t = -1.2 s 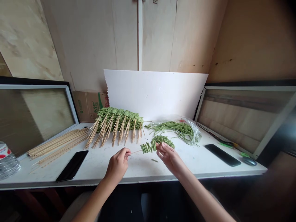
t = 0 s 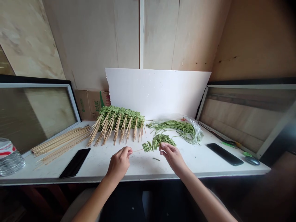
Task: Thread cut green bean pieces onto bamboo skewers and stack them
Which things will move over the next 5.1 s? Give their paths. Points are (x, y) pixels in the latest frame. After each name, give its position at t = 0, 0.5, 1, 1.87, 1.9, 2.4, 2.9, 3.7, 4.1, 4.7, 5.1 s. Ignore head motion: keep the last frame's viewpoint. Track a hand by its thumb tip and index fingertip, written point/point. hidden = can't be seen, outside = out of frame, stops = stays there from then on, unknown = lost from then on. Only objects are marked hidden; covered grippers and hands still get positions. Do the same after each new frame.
short green bean piece: (156, 159) (156, 159) (156, 159) (156, 159) (156, 159) (156, 159) (156, 158) (163, 143) (165, 144) (162, 146) (161, 146)
right hand: (163, 144)/(160, 146) (163, 144)/(159, 146) (162, 144)/(160, 147) (161, 145)/(158, 147) (161, 145)/(158, 147) (159, 147)/(158, 150) (156, 157)/(155, 155) (165, 144)/(163, 140) (166, 143)/(163, 142) (164, 144)/(161, 146) (163, 145)/(160, 147)

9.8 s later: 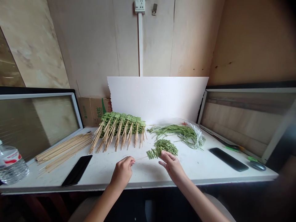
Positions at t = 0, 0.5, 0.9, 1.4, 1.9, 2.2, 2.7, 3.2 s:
bamboo skewer with green bean pieces: (149, 155) (150, 153) (150, 154) (148, 150) (114, 125) (110, 119) (113, 116) (112, 117)
left hand: (129, 162)/(135, 165) (131, 160)/(135, 163) (131, 161)/(135, 164) (130, 158)/(133, 162) (109, 135)/(111, 134) (109, 125)/(110, 125) (116, 118)/(113, 117) (117, 119)/(115, 120)
right hand: (164, 152)/(161, 152) (167, 150)/(162, 149) (163, 152)/(161, 152) (166, 149)/(161, 148) (169, 151)/(167, 151) (175, 160)/(172, 159) (177, 162)/(175, 162) (177, 162)/(174, 162)

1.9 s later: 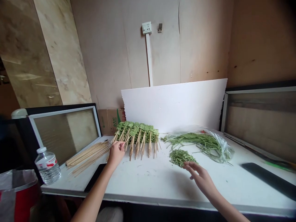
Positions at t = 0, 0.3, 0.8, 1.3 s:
bamboo skewer with green bean pieces: (128, 134) (124, 128) (126, 126) (126, 126)
left hand: (123, 144)/(125, 144) (123, 134)/(124, 135) (130, 128)/(127, 127) (131, 129)/(128, 130)
right hand: (186, 165)/(184, 165) (194, 176)/(192, 175) (198, 178)/(195, 178) (197, 179)/(194, 179)

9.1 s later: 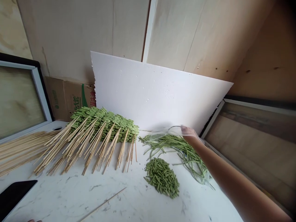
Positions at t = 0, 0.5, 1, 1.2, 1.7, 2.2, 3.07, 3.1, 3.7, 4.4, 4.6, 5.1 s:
long green bean: hidden (172, 145) (170, 132) (130, 190) (109, 199) outside outside outside outside outside outside outside

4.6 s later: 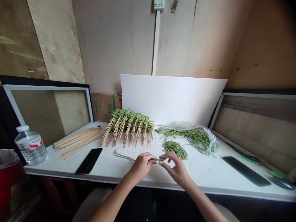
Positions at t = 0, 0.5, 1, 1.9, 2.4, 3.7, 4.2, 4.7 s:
long green bean: (135, 160) (137, 158) (132, 158) (133, 158) (132, 160) (133, 166) stops
left hand: (156, 160)/(158, 161) (156, 164)/(162, 168) (152, 157)/(157, 157) (154, 161)/(156, 162) (156, 162)/(159, 163) (158, 163)/(161, 167) (159, 166)/(162, 170) (158, 163)/(158, 167)
right hand: (161, 160)/(161, 159) (159, 164)/(159, 166) (164, 160)/(164, 161) (159, 162)/(159, 161) (161, 161)/(161, 163) (161, 163)/(162, 165) (159, 168)/(163, 170) (162, 164)/(166, 168)

